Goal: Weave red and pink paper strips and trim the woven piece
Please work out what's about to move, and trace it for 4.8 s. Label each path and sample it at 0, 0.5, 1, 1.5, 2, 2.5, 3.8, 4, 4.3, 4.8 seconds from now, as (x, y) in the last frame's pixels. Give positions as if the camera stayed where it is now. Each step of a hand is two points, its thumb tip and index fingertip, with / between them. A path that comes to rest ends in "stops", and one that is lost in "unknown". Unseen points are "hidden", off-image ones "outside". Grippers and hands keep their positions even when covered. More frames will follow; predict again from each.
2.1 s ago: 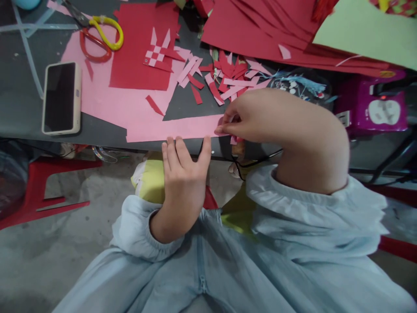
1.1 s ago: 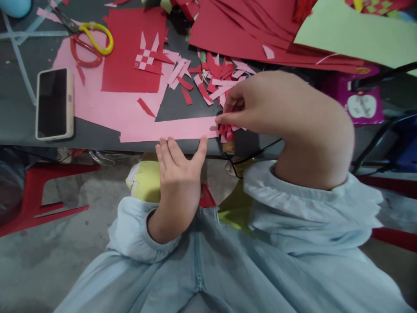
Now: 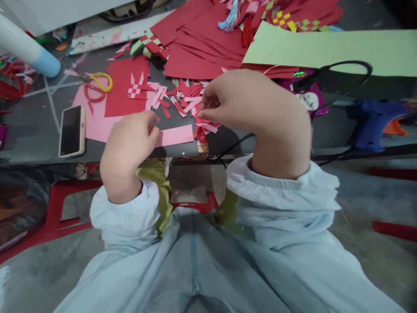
folded pink paper strip: (163, 137) (151, 143) (148, 144) (148, 145) (133, 125) (135, 116) (139, 116) (141, 116) (140, 116) (153, 130)
left hand: (151, 130)/(158, 123) (93, 133)/(103, 122) (104, 151)/(111, 148) (119, 156)/(120, 157) (93, 138)/(89, 140) (98, 132)/(93, 131) (101, 130)/(94, 129) (102, 132)/(94, 128) (102, 132)/(95, 128) (119, 136)/(120, 134)
right hand: (205, 111)/(204, 115) (180, 137)/(179, 129) (183, 140)/(184, 134) (184, 142)/(186, 131) (176, 119)/(186, 118) (184, 105)/(193, 106) (187, 115)/(196, 109) (188, 115)/(197, 109) (190, 114)/(197, 107) (192, 124)/(192, 116)

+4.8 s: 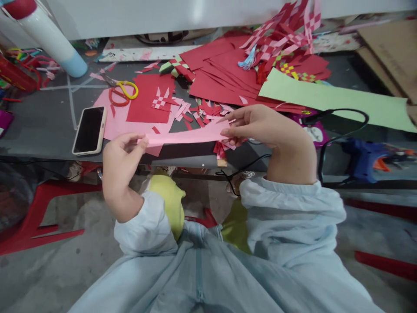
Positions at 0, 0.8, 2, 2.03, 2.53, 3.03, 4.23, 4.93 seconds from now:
folded pink paper strip: (187, 136) (206, 165) (202, 138) (202, 137) (200, 122) (196, 119) (186, 115) (184, 109)
left hand: (148, 138)/(146, 137) (175, 172)/(172, 166) (166, 159)/(161, 161) (166, 159)/(161, 161) (160, 146)/(158, 142) (150, 134)/(147, 130) (146, 137)/(138, 118) (145, 130)/(131, 114)
right hand: (219, 136)/(220, 129) (239, 156)/(259, 160) (231, 125)/(241, 132) (232, 124)/(241, 132) (231, 126)/(234, 119) unknown

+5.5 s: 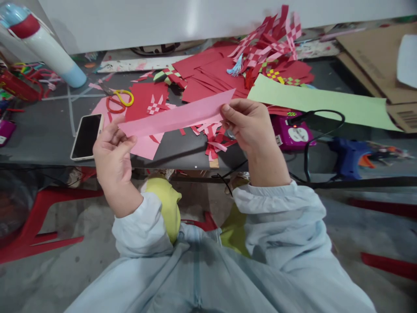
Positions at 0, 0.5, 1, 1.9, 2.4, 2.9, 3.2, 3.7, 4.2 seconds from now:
folded pink paper strip: (176, 117) (178, 118) (175, 116) (173, 123) (167, 121) (169, 119) (171, 107) (205, 106) (214, 93)
left hand: (141, 140)/(122, 119) (140, 136)/(127, 129) (133, 130)/(126, 132) (122, 138)/(114, 141) (114, 135)/(106, 138) (122, 131)/(116, 139) (141, 127)/(130, 137) (172, 123)/(159, 134) (187, 123)/(184, 136)
right hand: (221, 107)/(222, 112) (217, 110)/(222, 113) (221, 104)/(221, 110) (221, 107)/(223, 114) (214, 114)/(221, 121) (213, 114)/(219, 119) (234, 89)/(227, 106) (189, 118)/(189, 129) (188, 106)/(195, 127)

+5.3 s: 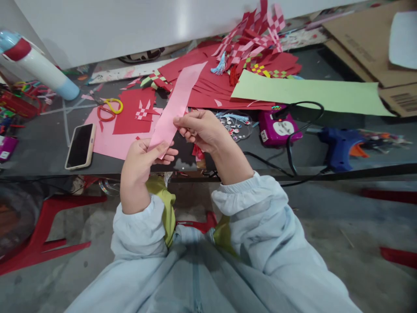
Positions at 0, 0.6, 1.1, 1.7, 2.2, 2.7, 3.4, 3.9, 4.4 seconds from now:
folded pink paper strip: (177, 104) (167, 123) (168, 129) (166, 138) (167, 142) (167, 145) (170, 148) stops
left hand: (173, 142)/(173, 144) (176, 146)/(175, 147) (178, 148)/(176, 148) (178, 148)/(175, 150) (181, 150)/(178, 151) (179, 152)/(178, 154) (182, 157)/(179, 158) (183, 158)/(179, 158) (185, 151)/(181, 153)
right hand: (169, 121)/(179, 129) (166, 133)/(176, 140) (164, 129)/(178, 139) (164, 131)/(177, 138) (163, 134)/(176, 141) (165, 136)/(180, 141) (170, 134)/(188, 135) (169, 135)/(185, 135) (172, 139)/(185, 139)

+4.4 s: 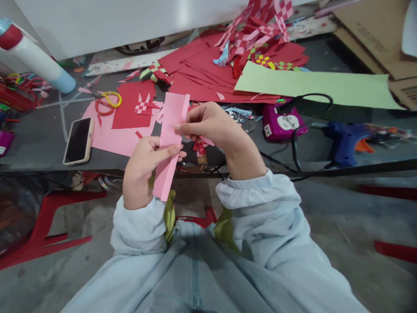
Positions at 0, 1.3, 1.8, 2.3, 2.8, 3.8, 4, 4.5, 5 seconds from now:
folded pink paper strip: (169, 145) (168, 147) (166, 135) (165, 128) (166, 132) (172, 150) (171, 154) (171, 158) (171, 160)
left hand: (186, 146)/(181, 148) (183, 138)/(181, 136) (181, 140)/(179, 138) (183, 139)/(180, 139) (184, 142)/(180, 141) (185, 140)/(182, 141) (183, 138)/(180, 142) (185, 138)/(181, 142) (186, 139)/(182, 145)
right hand: (172, 134)/(185, 133) (169, 140)/(177, 139) (169, 134)/(177, 134) (171, 137)/(178, 136) (174, 135)/(179, 135) (175, 132)/(180, 132) (171, 134)/(178, 135) (170, 136)/(179, 136) (172, 132)/(182, 133)

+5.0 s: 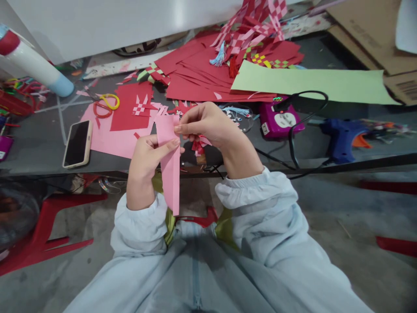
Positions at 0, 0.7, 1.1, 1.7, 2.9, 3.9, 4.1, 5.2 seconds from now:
folded pink paper strip: (170, 161) (170, 163) (171, 161) (169, 162) (171, 142) (165, 136) (166, 138) (192, 97)
right hand: (170, 133)/(180, 133) (172, 118)/(185, 121) (171, 133)/(181, 134) (170, 119)/(179, 124) (180, 118)/(186, 121) (174, 112)/(178, 133) (169, 136)/(177, 134) (194, 96)/(203, 105)

